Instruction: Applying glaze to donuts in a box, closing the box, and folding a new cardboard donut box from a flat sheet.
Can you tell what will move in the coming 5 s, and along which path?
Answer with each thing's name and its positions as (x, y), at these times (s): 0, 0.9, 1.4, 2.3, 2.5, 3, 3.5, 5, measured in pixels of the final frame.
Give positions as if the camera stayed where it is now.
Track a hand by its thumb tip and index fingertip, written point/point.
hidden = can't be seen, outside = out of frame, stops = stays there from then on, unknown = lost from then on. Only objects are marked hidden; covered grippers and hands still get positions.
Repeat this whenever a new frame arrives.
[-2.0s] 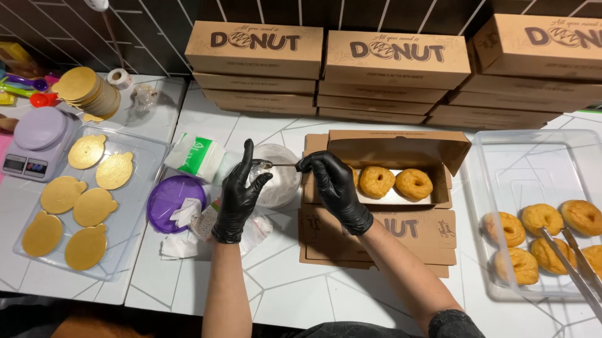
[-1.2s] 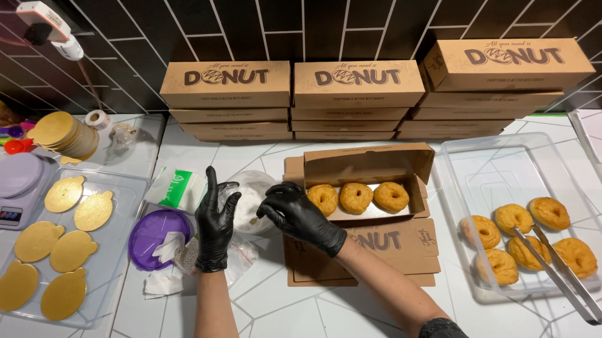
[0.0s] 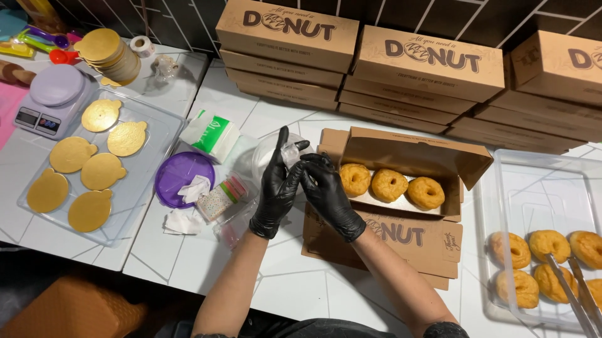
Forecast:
small clear zip bag: (291, 155) (257, 152) (258, 151) (267, 159) (265, 160) (266, 157) (255, 158) (275, 166)
small gold metal spoon: hidden (292, 170) (290, 176) (293, 176) (293, 176) (293, 177) (292, 175) (306, 161)
left hand: (303, 161)/(282, 128) (283, 157)/(279, 157) (276, 147)/(284, 150) (294, 155)/(283, 150) (293, 156)/(282, 149) (289, 152)/(281, 148) (282, 150)/(271, 149) (286, 155)/(278, 159)
right hand: (298, 169)/(296, 167) (301, 170)/(301, 172) (300, 171)/(301, 176) (299, 171)/(300, 173) (298, 172)/(297, 175) (298, 173)/(299, 174) (297, 171)/(299, 170) (347, 142)/(333, 157)

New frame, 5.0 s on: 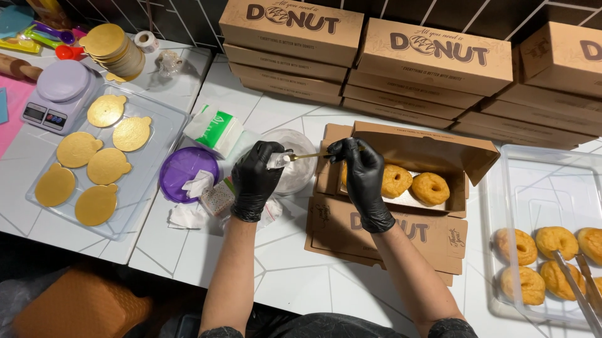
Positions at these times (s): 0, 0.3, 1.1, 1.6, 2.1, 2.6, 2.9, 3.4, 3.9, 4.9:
small clear zip bag: (277, 161) (277, 160) (259, 151) (263, 153) (280, 162) (272, 157) (249, 152) (251, 152) (266, 154) (252, 149)
small gold metal spoon: (308, 156) (299, 159) (287, 179) (310, 157) (306, 158) (299, 151) (291, 168) (287, 179) (311, 153) (283, 184)
left hand: (287, 150)/(280, 154) (289, 152)/(281, 154) (273, 140)/(264, 143) (276, 142)/(268, 144) (294, 154)/(286, 153) (286, 147)/(279, 148) (266, 139)/(260, 141) (267, 139)/(262, 140) (277, 143)/(271, 145) (263, 139)/(258, 139)
right hand: (349, 137)/(335, 151) (318, 162)/(316, 167) (296, 165)/(295, 176) (349, 134)/(334, 153) (336, 141)/(326, 157) (337, 152)/(324, 160) (304, 160)/(304, 167) (299, 162)/(298, 175) (355, 132)/(339, 151) (289, 178)/(294, 181)

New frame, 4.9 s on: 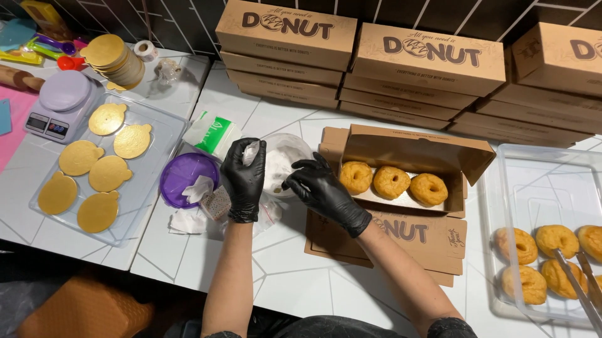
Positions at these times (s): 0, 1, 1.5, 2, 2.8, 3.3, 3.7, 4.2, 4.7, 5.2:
small clear zip bag: (250, 153) (272, 162) (253, 153) (259, 153) (273, 161) (253, 153) (254, 152) (267, 157) (254, 154) (257, 153)
small gold metal spoon: (281, 188) (301, 157) (285, 178) (289, 177) (295, 162) (280, 188) (287, 179) (304, 155) (301, 152) (284, 186)
left hand: (261, 143)/(256, 144) (283, 154)/(277, 153) (263, 143)/(258, 145) (267, 145)/(262, 145) (284, 153)/(279, 144) (263, 144)/(257, 136) (262, 144)/(257, 135) (275, 151)/(271, 140) (263, 145)/(258, 134) (265, 146)/(258, 134)
right hand: (287, 181)/(292, 184) (332, 145)/(324, 157) (293, 172)/(296, 176) (307, 157)/(302, 171) (316, 167)/(312, 172) (288, 177)/(291, 186) (304, 157)/(300, 175) (342, 136)/(329, 154) (335, 154)/(322, 161) (294, 170)/(294, 184)

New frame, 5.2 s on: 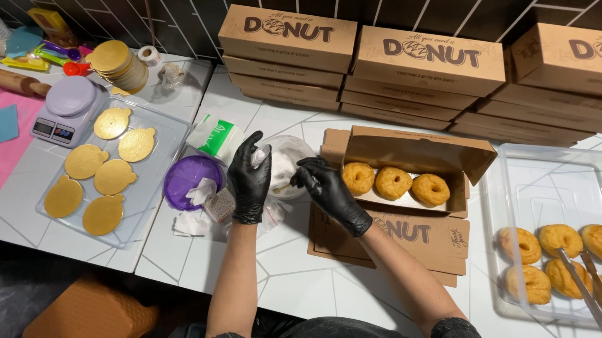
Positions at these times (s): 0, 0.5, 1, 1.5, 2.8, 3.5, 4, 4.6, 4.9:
small clear zip bag: (260, 155) (264, 157) (270, 162) (256, 155) (261, 156) (273, 162) (246, 154) (309, 172) (369, 165)
small gold metal spoon: (286, 187) (305, 158) (294, 159) (285, 191) (286, 186) (303, 159) (292, 170) (296, 168) (297, 167)
left hand: (267, 148)/(261, 135) (271, 150)/(264, 136) (280, 152)/(273, 136) (263, 147)/(256, 134) (270, 148)/(261, 133) (282, 153)/(276, 136) (269, 150)/(259, 128) (336, 189)/(326, 134) (369, 169)/(371, 160)
right hand: (296, 171)/(296, 185) (343, 136)/(331, 154) (314, 165)/(312, 170) (289, 180)/(295, 189) (301, 165)/(296, 177) (337, 146)/(325, 163) (302, 168)/(304, 168) (322, 167)/(325, 161) (383, 160)/(389, 159)

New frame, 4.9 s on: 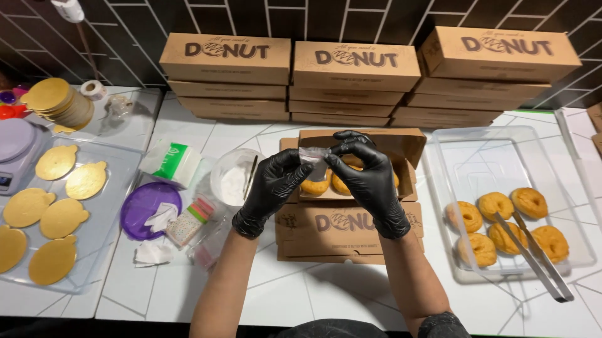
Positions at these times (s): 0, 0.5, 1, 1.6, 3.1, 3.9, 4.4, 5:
small clear zip bag: (314, 162) (364, 146) (356, 151) (360, 157) (363, 162) (355, 167) (354, 168) (359, 165)
left hand: (315, 166)/(315, 158) (355, 142)/(352, 132) (352, 141)/(353, 136) (359, 148)/(357, 147) (366, 159)/(361, 153) (362, 163)/(358, 159) (357, 164)/(352, 163) (355, 158)/(348, 157)
right hand: (326, 156)/(330, 154) (375, 140)/(379, 138) (361, 146)/(368, 141) (363, 150)/(369, 149) (369, 150)/(371, 155) (365, 158)/(370, 161) (367, 158)/(372, 162) (371, 154)/(376, 160)

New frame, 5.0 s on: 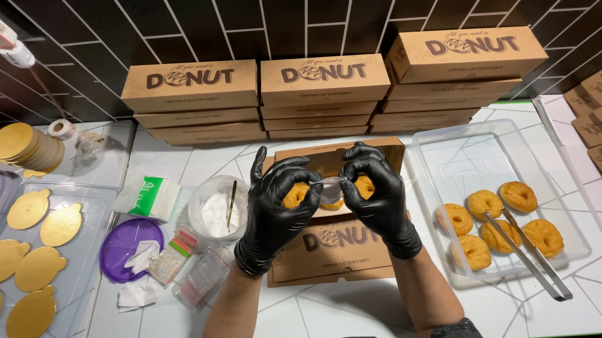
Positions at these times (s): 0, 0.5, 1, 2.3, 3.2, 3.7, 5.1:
left hand: (323, 183)/(316, 184) (322, 182)/(318, 182) (321, 185)/(314, 185) (330, 187)/(324, 188) (328, 189)/(324, 189) (325, 188)/(320, 183) (330, 200)/(325, 184)
right hand: (342, 175)/(348, 181) (351, 173)/(356, 176) (330, 184)/(340, 180) (334, 185)/(340, 187) (341, 182)/(343, 185) (335, 180)/(342, 180) (341, 185)/(348, 188)

